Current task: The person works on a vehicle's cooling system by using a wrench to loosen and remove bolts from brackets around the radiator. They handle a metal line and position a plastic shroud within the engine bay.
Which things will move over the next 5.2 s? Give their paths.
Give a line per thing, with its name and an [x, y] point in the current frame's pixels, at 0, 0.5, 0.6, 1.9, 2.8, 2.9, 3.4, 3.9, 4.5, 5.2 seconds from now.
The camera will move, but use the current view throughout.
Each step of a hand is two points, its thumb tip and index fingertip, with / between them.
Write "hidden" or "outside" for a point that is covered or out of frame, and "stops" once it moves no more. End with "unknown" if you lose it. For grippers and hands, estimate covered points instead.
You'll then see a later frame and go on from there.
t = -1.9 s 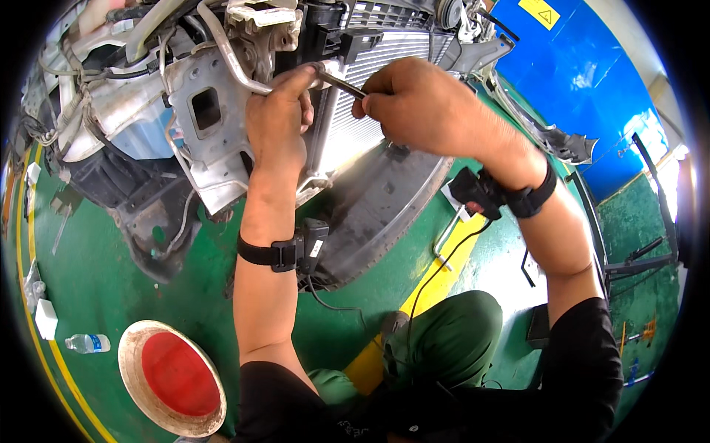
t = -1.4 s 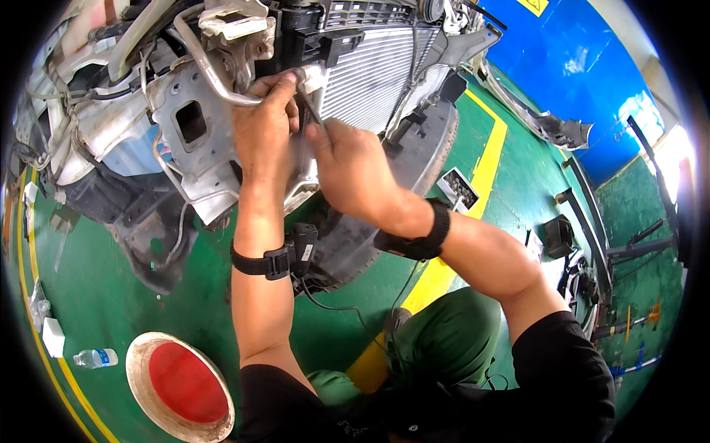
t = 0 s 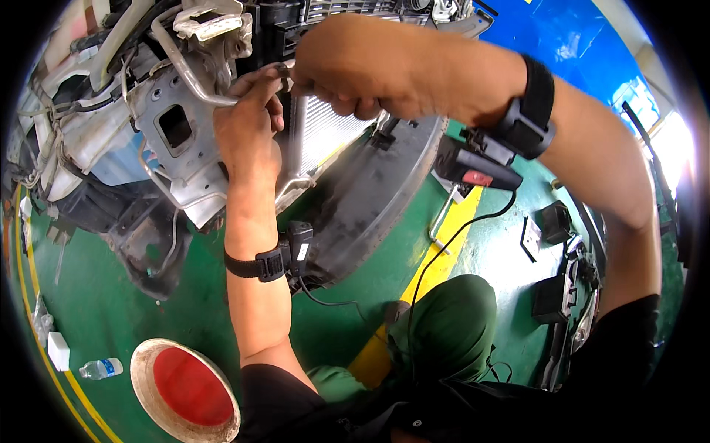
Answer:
small dark metal wrench: [291, 73] [300, 77] [300, 76] [302, 83] [295, 62] [303, 106] [327, 190] [313, 179] [308, 179] [324, 176]
left hand: [276, 72]/[283, 71] [275, 71]/[282, 71] [275, 71]/[282, 71] [275, 68]/[286, 70] [258, 98]/[265, 95] [261, 123]/[267, 119] [298, 197]/[284, 180] [307, 192]/[282, 183] [311, 189]/[287, 174] [313, 185]/[298, 176]
right hand: [321, 99]/[322, 93] [321, 109]/[331, 107] [329, 112]/[332, 108] [326, 121]/[314, 117] [325, 127]/[318, 121] [331, 144]/[312, 132] [343, 191]/[339, 183] [340, 173]/[342, 171] [336, 169]/[336, 165] [337, 175]/[332, 168]

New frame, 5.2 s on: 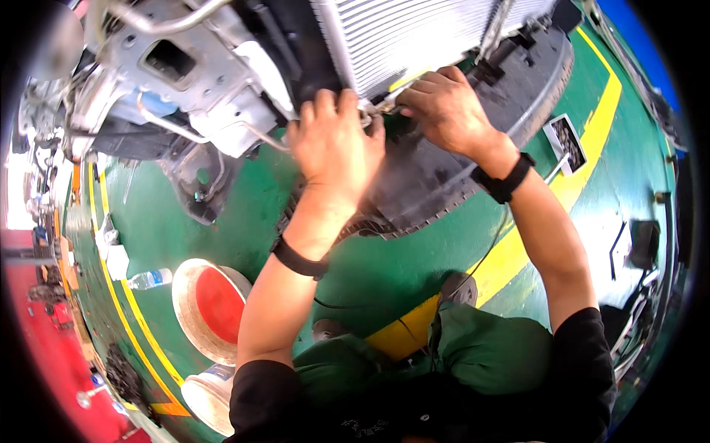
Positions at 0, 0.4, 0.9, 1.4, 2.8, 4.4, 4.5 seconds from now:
small dark metal wrench: [388, 106] [377, 112] [359, 118] [358, 120] [375, 112] [382, 107] [382, 108]
left hand: [371, 117]/[350, 105] [365, 121]/[344, 109] [350, 128]/[336, 111] [339, 119]/[324, 119] [363, 126]/[327, 127] [365, 106]/[369, 113] [365, 106]/[368, 113]
right hand: [407, 106]/[401, 97] [393, 117]/[394, 104] [365, 127]/[370, 121] [359, 122]/[368, 134] [401, 111]/[404, 102] [414, 106]/[416, 102] [415, 107]/[416, 102]

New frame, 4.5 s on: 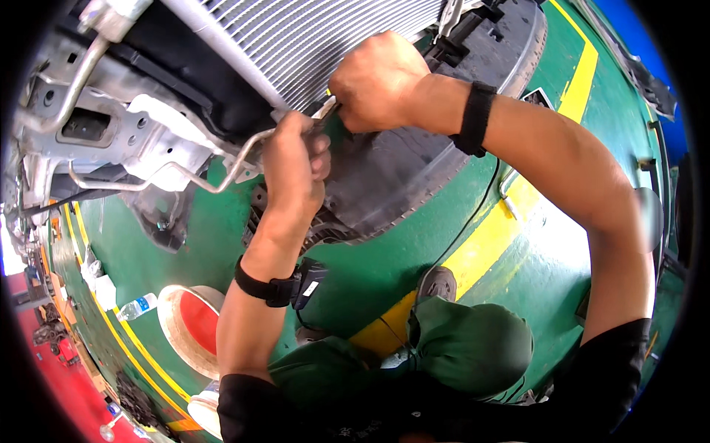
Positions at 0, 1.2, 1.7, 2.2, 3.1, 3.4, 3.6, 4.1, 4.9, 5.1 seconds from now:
small dark metal wrench: [327, 114] [333, 116] [334, 117] [337, 112] [271, 22] outside [107, 4] hidden hidden hidden
left hand: [307, 117]/[311, 124] [308, 128]/[309, 135] [307, 130]/[315, 134] [311, 128]/[309, 135] [235, 83]/[258, 100] [112, 49]/[163, 42] [116, 24]/[169, 21] [119, 9]/[172, 4] [134, 2]/outside [126, 8]/[166, 4]
right hand: [365, 109]/[367, 102] [365, 112]/[368, 107] [363, 111]/[365, 105] [361, 108]/[364, 104] [312, 24]/[314, 17] outside outside unknown

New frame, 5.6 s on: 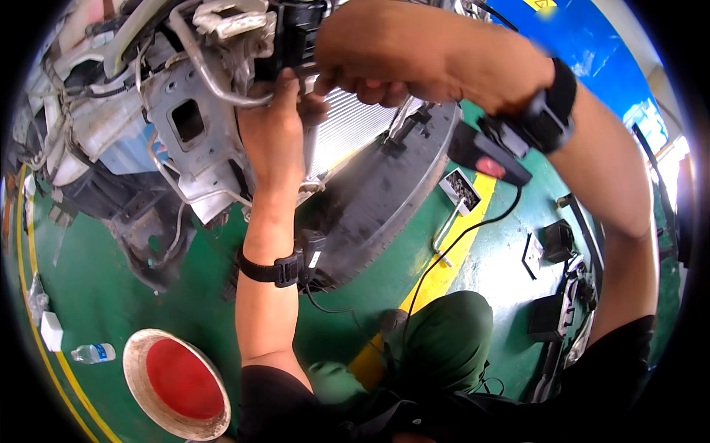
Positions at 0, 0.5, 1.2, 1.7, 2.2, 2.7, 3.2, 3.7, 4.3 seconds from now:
small dark metal wrench: [309, 71] [367, 93] [402, 253] [418, 230] [389, 252] [386, 255] [383, 258] [450, 239] [469, 250]
left hand: [296, 74]/[304, 81] [244, 86]/[258, 96] [240, 102]/[249, 131] [414, 303]/[400, 295] [390, 329]/[375, 313] [369, 341]/[354, 323] [364, 346]/[352, 326] [361, 334]/[350, 317] [359, 324]/[344, 310]
right hand: [337, 76]/[332, 70] [404, 114]/[382, 120] [402, 259]/[404, 269] [413, 235]/[406, 236] [385, 257]/[381, 256] [374, 269]/[373, 260] [376, 266]/[372, 265] [439, 241]/[446, 249] [454, 252]/[456, 253]

